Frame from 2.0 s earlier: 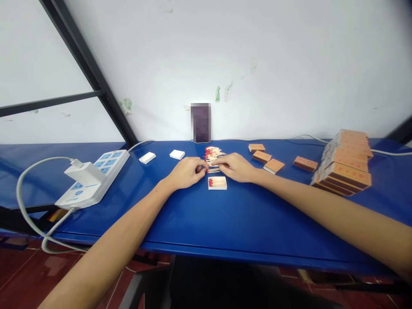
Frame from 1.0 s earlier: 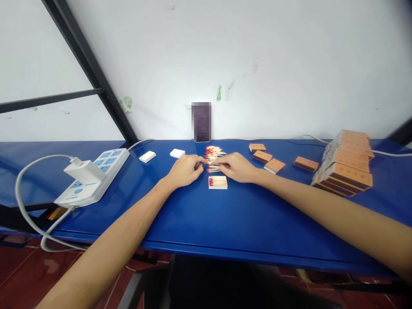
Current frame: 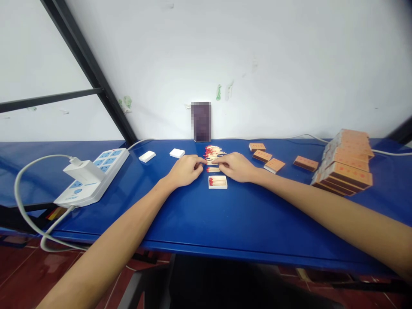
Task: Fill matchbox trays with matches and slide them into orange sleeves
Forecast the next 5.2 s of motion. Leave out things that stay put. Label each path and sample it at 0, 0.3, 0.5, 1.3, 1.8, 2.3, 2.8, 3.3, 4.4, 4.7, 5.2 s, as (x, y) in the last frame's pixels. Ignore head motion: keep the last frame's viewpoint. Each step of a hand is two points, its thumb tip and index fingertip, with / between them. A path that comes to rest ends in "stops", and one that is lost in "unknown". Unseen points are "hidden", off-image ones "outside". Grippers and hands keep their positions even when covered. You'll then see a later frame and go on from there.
left hand: (200, 166)/(208, 165) (199, 164)/(207, 164) (198, 163)/(205, 161) (202, 165)/(207, 166) (207, 165)/(207, 167) (207, 165)/(207, 168) (211, 171)/(210, 168) (210, 169)/(209, 170) (213, 170)/(209, 171) (213, 170)/(209, 171) (216, 172)/(212, 176)
right hand: (221, 165)/(211, 165) (221, 166)/(211, 166) (221, 165)/(210, 161) (221, 165)/(211, 163) (220, 165)/(212, 166) (220, 166)/(213, 168) (213, 171)/(215, 171) (214, 170)/(215, 172) (216, 170)/(220, 171) (216, 169)/(219, 171) (218, 171)/(225, 176)

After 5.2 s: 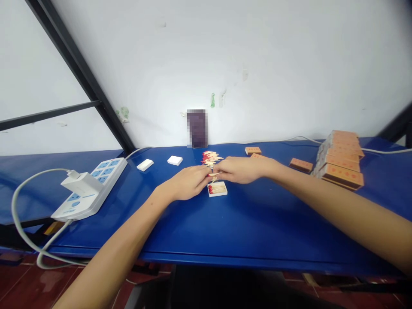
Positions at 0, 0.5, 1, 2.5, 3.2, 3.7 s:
small bunch of red-tipped matches: (214, 177) (215, 185) (215, 186) hidden hidden hidden
left hand: (213, 179)/(210, 182) (208, 188)/(209, 187) (207, 181)/(210, 184) (207, 175)/(204, 180) (213, 186)/(210, 187) (214, 192)/(214, 189)
right hand: (216, 177)/(223, 182) (224, 188)/(226, 192) (223, 188)/(223, 189) (223, 178)/(228, 180) (221, 188)/(227, 189) (223, 190)/(226, 188)

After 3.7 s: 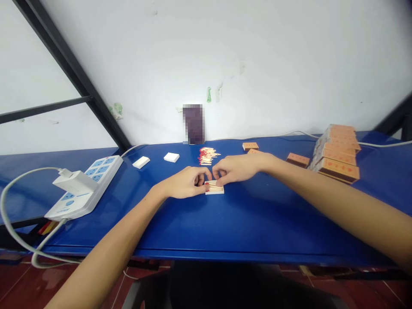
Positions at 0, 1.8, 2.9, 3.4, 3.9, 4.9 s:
right hand: (220, 186)/(223, 184) (214, 165)/(205, 163) (208, 163)/(209, 167) (209, 162)/(211, 166) (209, 163)/(211, 167) (211, 162)/(204, 164)

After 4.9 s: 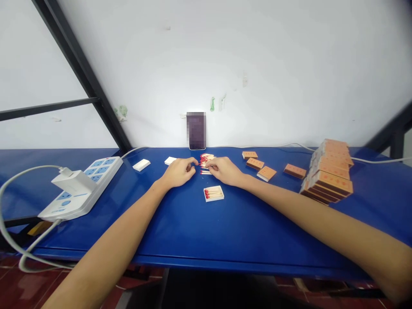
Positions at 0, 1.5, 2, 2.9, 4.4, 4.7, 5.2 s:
small bunch of red-tipped matches: (205, 172) (205, 171) (205, 170) (208, 174) (212, 188) (212, 190) hidden
left hand: (193, 168)/(198, 166) (198, 174)/(202, 170) (203, 174)/(201, 174) (208, 178)/(205, 180) (211, 192)/(211, 190) (210, 192)/(212, 191) (214, 190)/(212, 191)
right hand: (211, 168)/(205, 170) (208, 173)/(206, 174) (208, 172)/(208, 173) (211, 177)/(215, 181) (216, 190)/(219, 193) (218, 193)/(219, 193) (215, 187)/(218, 185)

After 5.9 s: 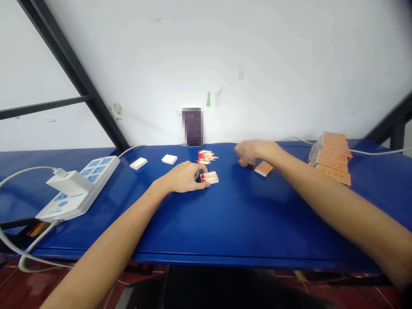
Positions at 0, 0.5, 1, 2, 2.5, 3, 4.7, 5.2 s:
orange matchbox sleeve: (248, 162) (225, 177) (225, 179) (222, 180) (217, 181) (214, 179) hidden (294, 160)
empty white matchbox tray: (169, 159) (169, 159) (169, 159) (169, 159) (169, 159) (169, 159) (180, 160) (186, 161)
left hand: (211, 186)/(207, 179) (213, 187)/(208, 179) (212, 191)/(209, 180) (207, 172)/(208, 177) (205, 174)/(212, 175) (203, 177)/(211, 173) (184, 158)/(184, 154) (193, 160)/(192, 160)
right hand: (245, 166)/(246, 165) (225, 183)/(222, 173) (222, 186)/(222, 173) (220, 188)/(220, 175) (214, 188)/(214, 177) (212, 187)/(211, 175) unknown

